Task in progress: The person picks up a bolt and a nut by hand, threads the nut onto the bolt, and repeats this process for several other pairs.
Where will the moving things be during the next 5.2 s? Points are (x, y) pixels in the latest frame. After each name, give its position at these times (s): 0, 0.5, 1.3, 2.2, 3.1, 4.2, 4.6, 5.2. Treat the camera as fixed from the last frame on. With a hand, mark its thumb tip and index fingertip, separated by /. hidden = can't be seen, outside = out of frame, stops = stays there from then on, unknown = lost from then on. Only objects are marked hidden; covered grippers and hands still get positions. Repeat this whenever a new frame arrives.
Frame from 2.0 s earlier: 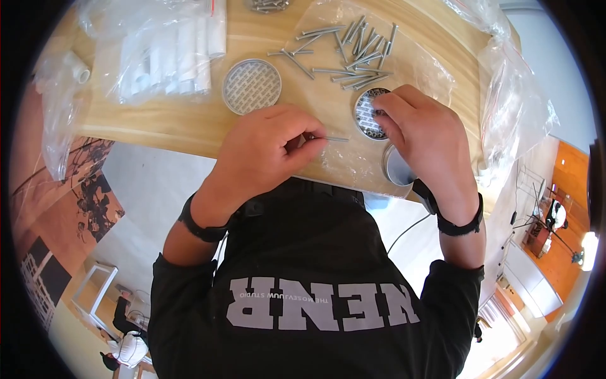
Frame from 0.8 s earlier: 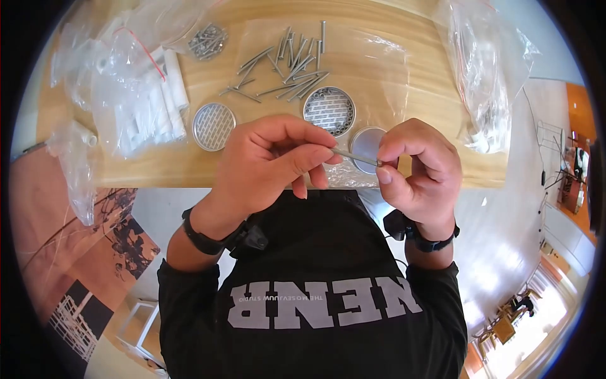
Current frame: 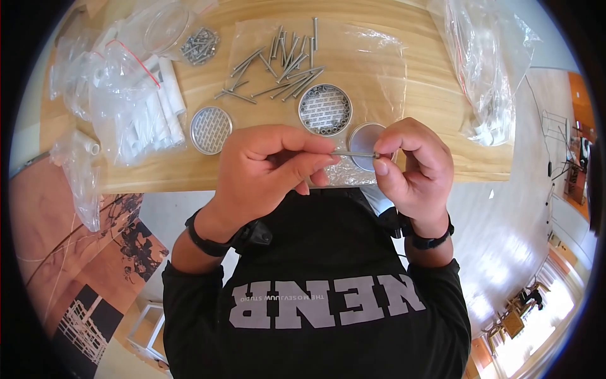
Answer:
long silver bolt: (350, 153) (347, 161) (342, 156) (340, 162) (338, 168) (339, 170) (339, 166) (342, 165)
small metal hex nut: (377, 155) (373, 165) (362, 160) hidden hidden hidden hidden (362, 164)
left hand: (320, 156)/(324, 149) (321, 163)/(325, 154) (317, 157)/(318, 149) (327, 163)/(324, 166) (327, 166)/(318, 185) (329, 173)/(322, 184) (328, 172)/(325, 178) (331, 170)/(326, 172)
right hand: (365, 160)/(375, 151) (362, 166)/(369, 154) (354, 164)/(358, 151) (360, 170)/(359, 159) (360, 175)/(357, 160) (355, 182)/(354, 171) (353, 176)/(353, 165) (353, 177)/(345, 153)

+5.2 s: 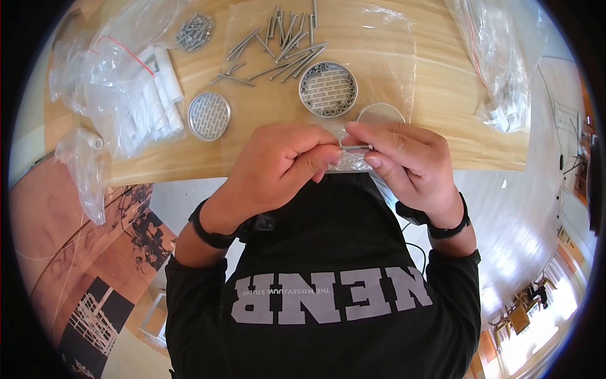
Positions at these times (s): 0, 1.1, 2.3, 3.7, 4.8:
long silver bolt: (348, 148) (317, 121) (299, 128) (322, 139) (328, 132)
left hand: (336, 153)/(331, 156) (305, 130)/(303, 130) (289, 136)/(288, 140) (307, 149)/(308, 154) (315, 141)/(306, 135)
right hand: (360, 161)/(350, 134) (382, 112)/(379, 102) (345, 93)/(345, 87) (343, 137)/(345, 124) (341, 145)/(347, 126)

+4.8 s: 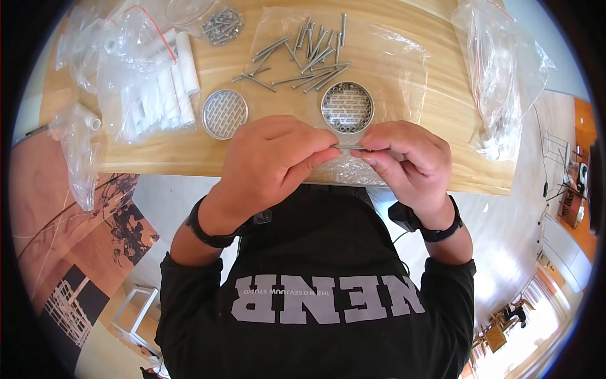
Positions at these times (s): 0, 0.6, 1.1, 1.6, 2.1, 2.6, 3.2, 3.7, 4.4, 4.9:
long silver bolt: (347, 147) (351, 155) (354, 156) (360, 161) (361, 159) (355, 157) outside hidden hidden hidden
small metal hex nut: (365, 148) (373, 158) (373, 159) (377, 165) (369, 160) (358, 158) hidden hidden hidden hidden
left hand: (332, 154)/(327, 147) (335, 162)/(333, 153) (338, 165)/(335, 153) (341, 166)/(340, 155) (340, 165)/(338, 155) (347, 166)/(342, 154) (280, 172)/(283, 164) (280, 167)/(283, 162) (266, 121)/(267, 110) (254, 91)/(259, 78)
right hand: (356, 160)/(366, 143) (439, 165)/(382, 140) (460, 160)/(388, 152) (461, 178)/(386, 155) (434, 173)/(389, 160) (364, 165)/(363, 154) outside (394, 54)/(392, 45) (357, 122)/(339, 114) (344, 123)/(338, 113)

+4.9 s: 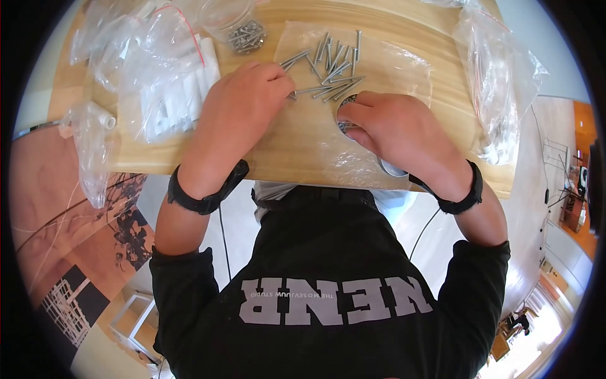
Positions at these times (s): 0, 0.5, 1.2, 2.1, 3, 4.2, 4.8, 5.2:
long silver bolt: hidden hidden (272, 71) (293, 119) hidden (324, 142) (343, 138) (361, 146)
small metal hex nut: hidden hidden hidden hidden hidden hidden (367, 124) (371, 145)
left hand: (278, 98)/(283, 86) (277, 101)/(281, 92) (270, 75)/(280, 63) (283, 125)/(295, 86) (313, 158)/(352, 137) (317, 147)/(325, 139) (338, 145)/(342, 130) (350, 149)/(353, 126)
right hand: (360, 130)/(356, 122) (352, 124)/(357, 123) (366, 131)/(366, 125) (372, 139)/(367, 138) (375, 142)/(371, 132) (364, 137)/(364, 130) (377, 127)/(375, 120) (379, 144)/(377, 137)

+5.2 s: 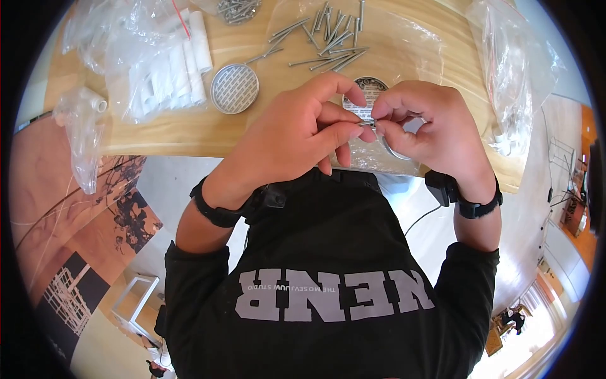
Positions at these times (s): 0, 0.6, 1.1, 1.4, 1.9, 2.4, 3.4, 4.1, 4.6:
long silver bolt: (363, 123) (368, 140) (369, 149) (371, 164) (377, 171) (385, 170) (387, 148) (389, 183) (389, 163)
small metal hex nut: (374, 123) (379, 140) (379, 151) (379, 166) (381, 173) (390, 164) (405, 150) (405, 159) (405, 165)
left hand: (351, 127)/(355, 101) (356, 140)/(364, 106) (356, 151)/(368, 115) (363, 163)/(377, 125) (377, 171)/(386, 129) (383, 168)/(390, 136) (368, 152)/(373, 146) (376, 177)/(370, 188) (375, 163)/(373, 165)
right hand: (384, 122)/(382, 114) (382, 143)/(384, 134) (375, 156)/(382, 145) (378, 170)/(385, 158) (379, 176)/(387, 165) (386, 168)/(395, 160) (395, 155)/(401, 143) (391, 195)/(409, 178) (395, 175)/(402, 165)

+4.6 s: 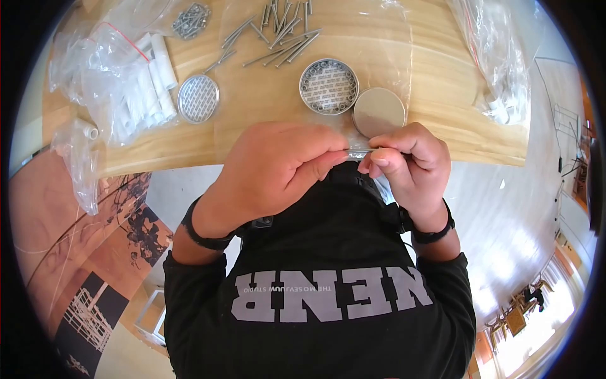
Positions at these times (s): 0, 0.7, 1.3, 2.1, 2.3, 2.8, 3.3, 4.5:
long silver bolt: (355, 150) (358, 164) (355, 161) (360, 156) (362, 154) (364, 156) (358, 146) (351, 146)
small metal hex nut: (374, 150) (372, 156) (371, 162) (379, 156) (380, 153) (382, 157) (371, 146) hidden
left hand: (337, 152)/(337, 155) (344, 163)/(342, 174) (341, 162)/(337, 170) (340, 160)/(338, 164) (341, 156)/(339, 160) (347, 155)/(344, 159) (340, 150)/(338, 155) (330, 148)/(334, 153)
right hand: (361, 163)/(373, 150) (362, 184)/(373, 161) (357, 179)/(370, 160) (427, 184)/(387, 139) (444, 179)/(392, 132) (450, 185)/(388, 149) (457, 161)/(392, 143) (424, 173)/(375, 133)

